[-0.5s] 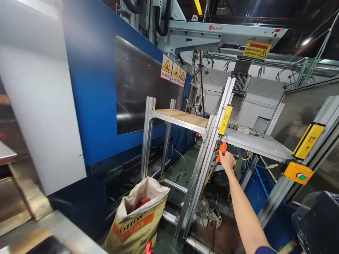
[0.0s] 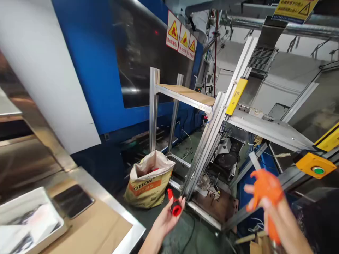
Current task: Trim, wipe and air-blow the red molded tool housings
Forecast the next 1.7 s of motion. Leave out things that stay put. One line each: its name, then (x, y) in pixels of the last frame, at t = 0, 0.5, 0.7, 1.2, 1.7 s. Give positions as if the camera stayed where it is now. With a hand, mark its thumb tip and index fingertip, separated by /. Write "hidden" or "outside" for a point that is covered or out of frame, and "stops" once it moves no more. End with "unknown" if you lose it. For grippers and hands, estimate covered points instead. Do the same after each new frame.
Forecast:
red and black tool housing: (174, 204) (198, 213) (199, 224) (194, 220) (195, 221)
orange air blow gun: (266, 192) outside outside (232, 234) (227, 241)
left hand: (175, 200)/(179, 196) (195, 214)/(200, 214) (200, 225)/(200, 222) (186, 233)/(193, 222) (187, 231)/(194, 218)
right hand: (257, 197)/(253, 174) outside outside (236, 253)/(228, 248) outside/(226, 250)

